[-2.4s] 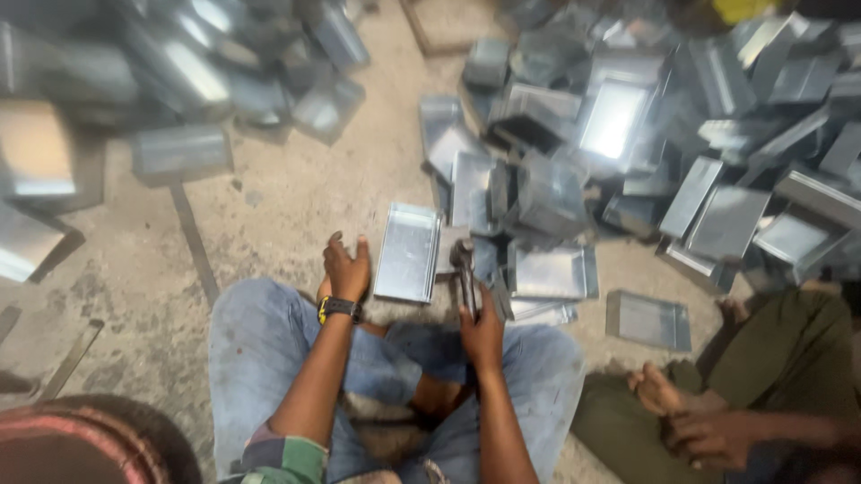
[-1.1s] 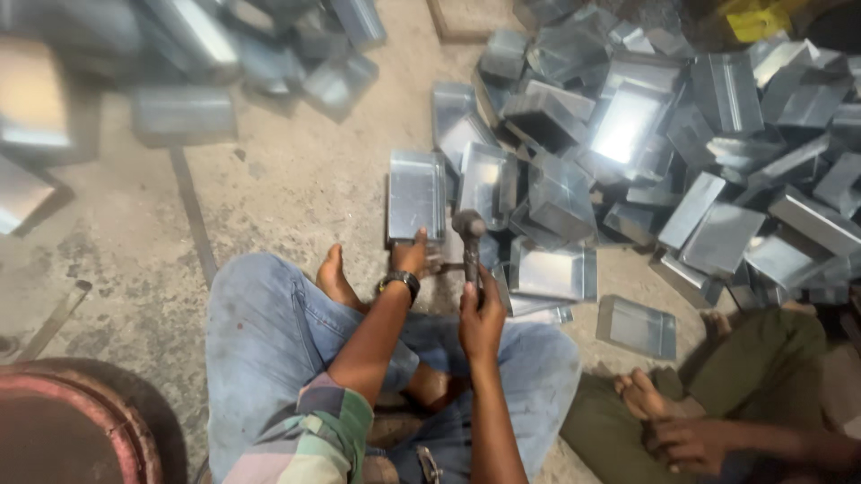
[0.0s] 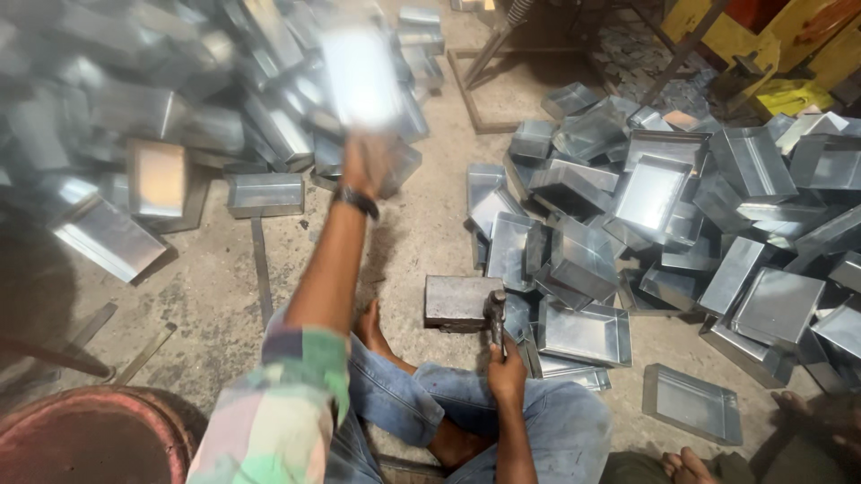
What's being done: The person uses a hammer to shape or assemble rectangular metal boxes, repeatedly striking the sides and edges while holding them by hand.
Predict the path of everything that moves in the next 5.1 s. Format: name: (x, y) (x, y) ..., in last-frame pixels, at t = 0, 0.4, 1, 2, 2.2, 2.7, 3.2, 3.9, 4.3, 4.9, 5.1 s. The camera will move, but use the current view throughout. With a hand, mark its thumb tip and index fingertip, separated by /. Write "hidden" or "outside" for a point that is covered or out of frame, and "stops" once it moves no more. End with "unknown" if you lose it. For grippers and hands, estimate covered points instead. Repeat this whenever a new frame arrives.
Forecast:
ball-peen hammer: (496, 320) (499, 319) (499, 321) (515, 335) (521, 331) (521, 327) (553, 317) (516, 312) (502, 301) (527, 319) (543, 322)
rectangular sheet-metal box: (584, 259) (584, 259) (584, 259) (591, 256) (568, 246) (452, 283) (463, 284) (460, 292) (454, 307) (458, 310) (474, 306)
left hand: (348, 115)/(376, 115) (426, 263)/(414, 270) (440, 270)/(435, 269) (583, 281)/(592, 243) (554, 270)/(558, 266) (499, 311)/(490, 295) (478, 271)/(465, 241) (469, 288)/(463, 249) (465, 307)/(461, 264) (464, 285)/(457, 275) (451, 279)/(454, 269)
right hand: (495, 346)/(502, 333) (495, 346)/(504, 337) (496, 344)/(502, 335) (511, 342)/(513, 334) (514, 342)/(514, 336) (517, 345)/(514, 343) (537, 349)/(552, 328) (509, 337)/(521, 324) (498, 319)/(509, 309) (520, 338)/(529, 326) (534, 340)/(543, 330)

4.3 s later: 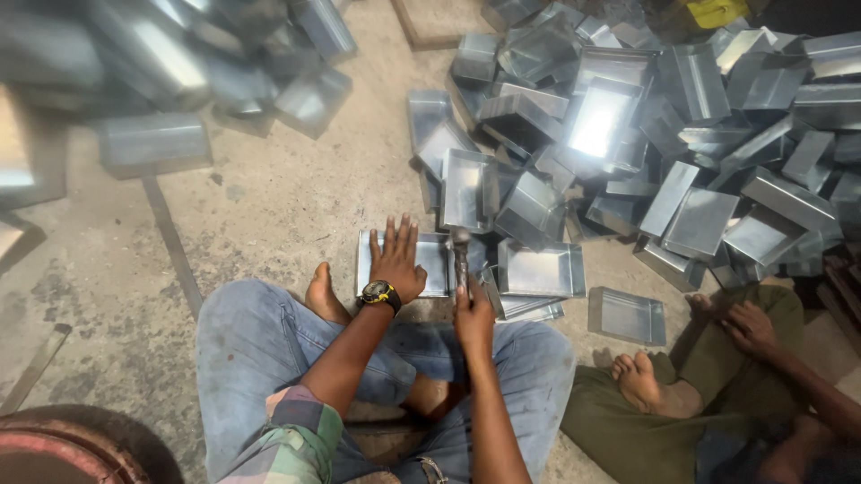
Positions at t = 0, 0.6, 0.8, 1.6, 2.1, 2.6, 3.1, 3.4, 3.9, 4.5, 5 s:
ball-peen hammer: (461, 263) (487, 277) (503, 279) (476, 277) (480, 274) (520, 273) (496, 279) (496, 276) (551, 293) (490, 279) (509, 274)
rectangular sheet-metal box: (404, 265) (407, 267) (424, 260) (410, 236) (409, 239) (410, 262) (408, 266) (404, 253) (401, 259) (401, 257) (408, 250)
left hand: (420, 271)/(411, 224) (415, 245)/(407, 235) (400, 241)/(402, 228) (428, 255)/(418, 213) (426, 262)/(419, 233) (423, 286)/(420, 253) (405, 240)/(412, 229) (408, 249)/(412, 239) (417, 263)/(412, 246) (413, 255)/(410, 240) (411, 246)/(413, 233)
right hand: (459, 285)/(468, 271) (481, 299)/(489, 284) (496, 299)/(502, 286) (469, 296)/(486, 281) (471, 306)/(488, 286) (497, 301)/(498, 285) (490, 308)/(495, 301) (489, 305)/(490, 296) (514, 291)/(512, 282) (483, 304)/(481, 289) (499, 311)/(497, 295)

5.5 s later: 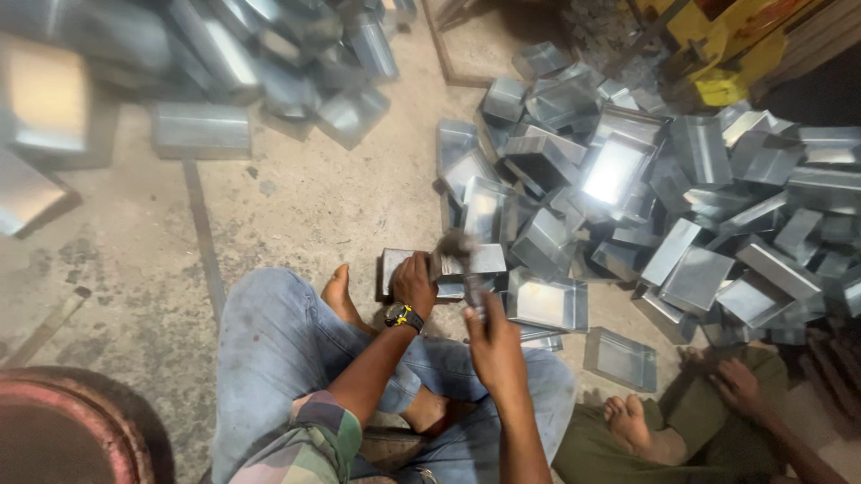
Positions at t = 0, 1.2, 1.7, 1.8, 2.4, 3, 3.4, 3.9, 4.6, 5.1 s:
ball-peen hammer: (467, 274) (502, 294) (532, 286) (589, 300) (497, 231) (445, 272) (466, 282) (508, 272) (456, 248) (463, 275)
rectangular sheet-metal box: (455, 266) (428, 270) (439, 262) (441, 266) (441, 264) (440, 260) stops
left hand: (428, 275)/(424, 256) (430, 264)/(435, 247) (400, 273)/(394, 248) (405, 277)/(399, 252) (403, 275)/(400, 252) (402, 273)/(395, 244) (397, 269)/(395, 245) stops
right hand: (466, 310)/(478, 292) (496, 319)/(498, 304) (505, 311)/(514, 285) (518, 306)/(525, 281) (485, 277)/(501, 247) (452, 293)/(465, 271) (457, 319)/(474, 287) (494, 316)/(526, 283) (463, 293)/(472, 259) (457, 313)/(475, 284)

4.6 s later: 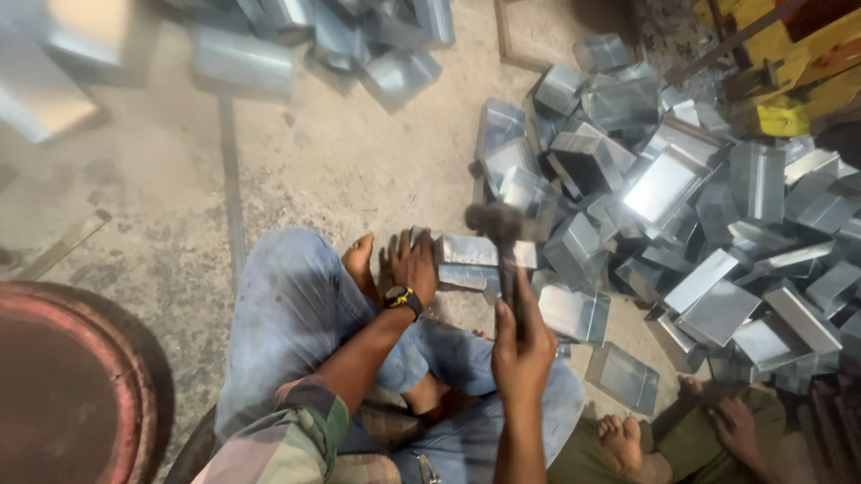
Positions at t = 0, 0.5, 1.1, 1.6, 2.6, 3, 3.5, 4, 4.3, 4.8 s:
ball-peen hammer: (506, 258) (502, 284) (579, 302) (539, 312) (557, 320) (553, 322) (508, 300) (592, 317) (529, 294) (512, 328)
rectangular sheet-metal box: (471, 258) (469, 253) (463, 255) (464, 258) (445, 261) (446, 258) (459, 249) (455, 258) (461, 263) (428, 262)
left hand: (426, 251)/(426, 228) (429, 252)/(427, 225) (463, 241)/(464, 235) (428, 247)/(427, 227) (444, 249)/(449, 244) (409, 251)/(413, 214) (418, 256)/(413, 239) (457, 246)/(462, 241) (471, 254)/(475, 248) (426, 257)/(418, 234)
right hand: (503, 307)/(521, 274) (487, 322)/(513, 296) (550, 339)/(582, 318) (522, 347)/(546, 326) (531, 348)/(556, 329) (524, 350)/(553, 334) (483, 323)/(509, 312) (556, 359)/(591, 339) (513, 333)/(538, 304) (498, 353)/(513, 334)

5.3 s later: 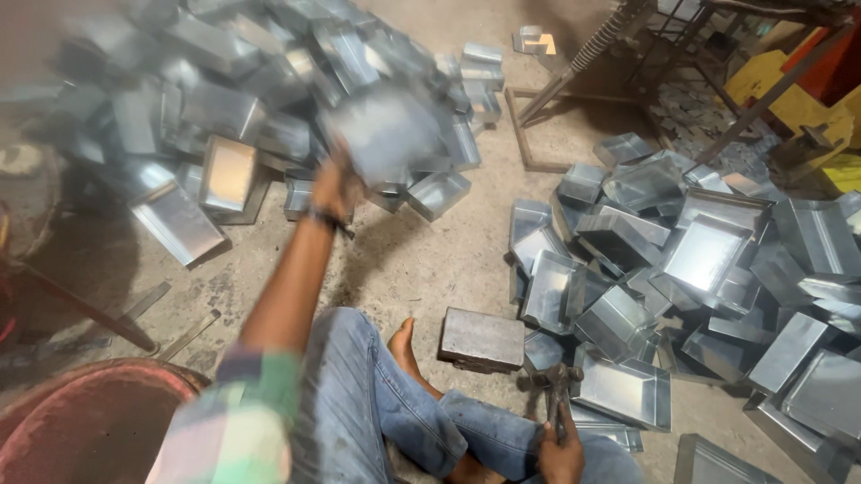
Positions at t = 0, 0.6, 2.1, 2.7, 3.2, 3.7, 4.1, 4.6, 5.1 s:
ball-peen hammer: (556, 399) (556, 404) (560, 394) (606, 364) (606, 360) (550, 355) (585, 372) (601, 377) (551, 350)
rectangular sheet-metal box: (612, 324) (612, 324) (494, 317) (504, 309) (498, 320) (488, 335) (494, 337) (504, 317) (498, 301)
left hand: (347, 148)/(349, 164) (426, 262)/(420, 263) (534, 325)/(522, 293) (516, 316)/(512, 280) (509, 331)/(509, 289) (504, 348)/(506, 304) (499, 319)/(503, 311) (508, 336)/(506, 288) (505, 325)/(504, 280)
right hand: (546, 423)/(562, 402) (544, 425)/(560, 405) (551, 421)/(566, 401) (572, 384)/(599, 372) (580, 391)/(603, 381) (549, 382)/(562, 365) (572, 412)/(588, 400) (579, 413)/(598, 401) (546, 382)/(559, 369)

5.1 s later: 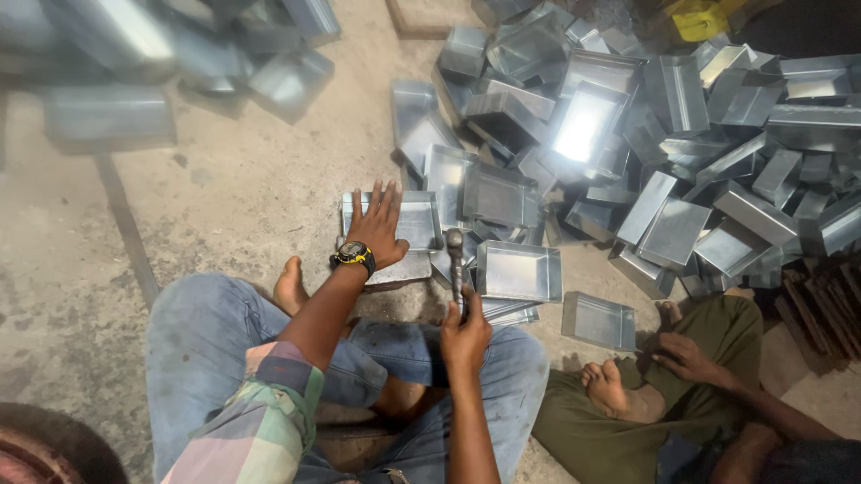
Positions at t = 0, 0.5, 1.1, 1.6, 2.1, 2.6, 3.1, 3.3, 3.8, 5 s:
ball-peen hammer: (456, 269) (528, 288) (484, 275) (480, 281) (545, 287) (479, 280) (475, 289) (467, 284) (530, 321) (492, 286)
rectangular sheet-metal box: (390, 222) (388, 259) (389, 267) (389, 262) (385, 258) (387, 259) (388, 260) (387, 257) (386, 254) (406, 250)
left hand: (402, 247)/(393, 195) (397, 281)/(396, 245) (399, 291)/(397, 253) (390, 238)/(393, 224) (397, 267)/(395, 244) (391, 260)/(394, 243) (391, 257)/(393, 241) (393, 260)/(393, 241) (362, 255)/(356, 225) (357, 268)/(348, 238)
right hand: (455, 303)/(466, 287) (496, 333)/(521, 320) (475, 318)/(488, 300) (477, 321)/(488, 306) (526, 336)/(545, 312) (480, 322)/(489, 304) (467, 328)/(478, 308) (462, 321)/(472, 300) (511, 356)/(532, 335) (477, 339)/(494, 315)

